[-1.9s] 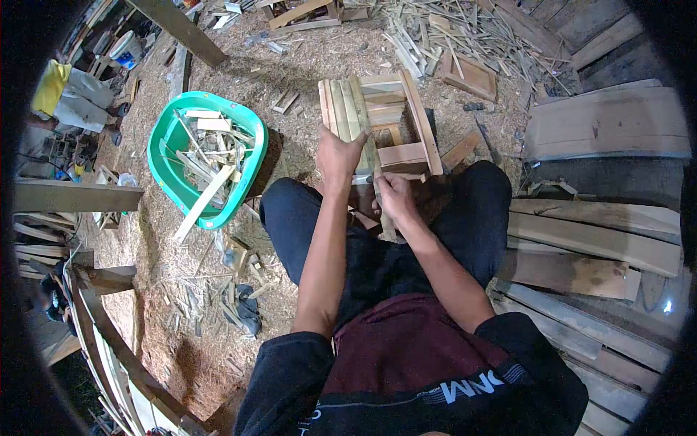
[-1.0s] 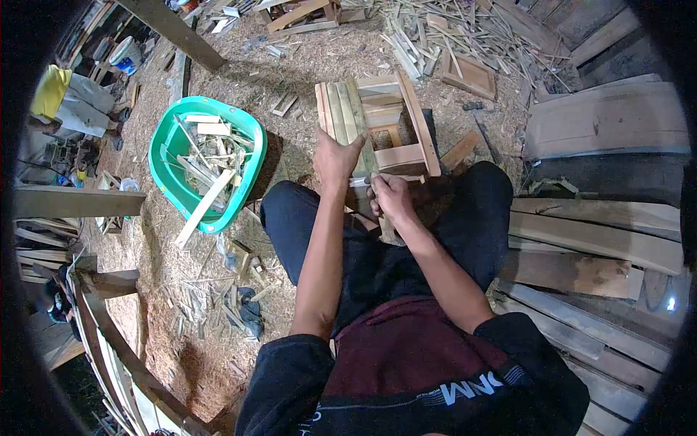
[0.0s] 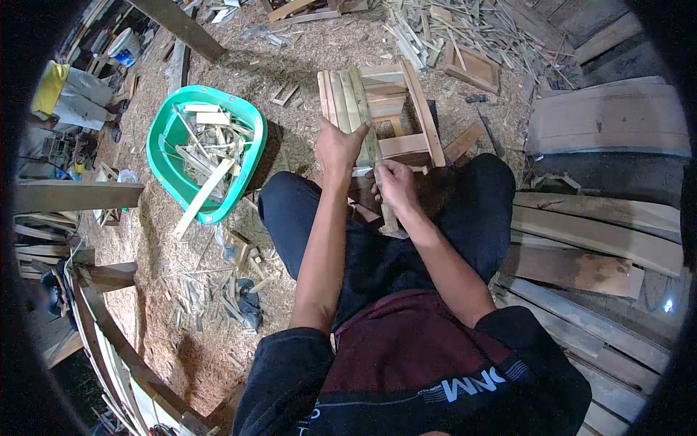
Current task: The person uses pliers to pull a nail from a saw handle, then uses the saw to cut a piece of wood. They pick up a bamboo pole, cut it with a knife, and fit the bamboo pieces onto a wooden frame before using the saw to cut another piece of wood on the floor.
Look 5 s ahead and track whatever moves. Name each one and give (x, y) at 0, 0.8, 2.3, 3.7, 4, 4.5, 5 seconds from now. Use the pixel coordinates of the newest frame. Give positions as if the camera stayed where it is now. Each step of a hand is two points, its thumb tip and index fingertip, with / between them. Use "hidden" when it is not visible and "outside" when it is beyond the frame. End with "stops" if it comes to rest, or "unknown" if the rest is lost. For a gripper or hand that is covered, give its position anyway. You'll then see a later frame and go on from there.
long bamboo strip: (372, 150) (376, 148) (397, 177) (469, 160) (591, 143) hidden hidden
hand saw with dark blade: (433, 117) (433, 117) (433, 117) (487, 146) (613, 216) hidden hidden
left hand: (368, 126)/(330, 125) (356, 123)/(323, 117) (423, 199)/(429, 185) (483, 160)/(468, 147) (611, 149)/(597, 147) unknown
right hand: (376, 164)/(371, 172) (381, 163)/(376, 172) (441, 200)/(445, 195) (470, 189)/(480, 179) (601, 261)/(603, 263) unknown

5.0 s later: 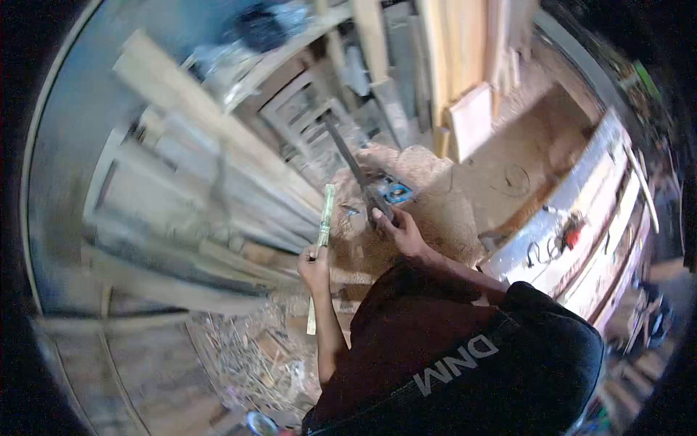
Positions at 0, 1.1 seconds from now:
long bamboo strip: (320, 256) (491, 232)
hand saw with dark blade: (357, 174) (514, 258)
left hand: (321, 248)/(319, 251) (498, 235)/(496, 227)
right hand: (374, 213)/(373, 216) (513, 274)/(507, 285)

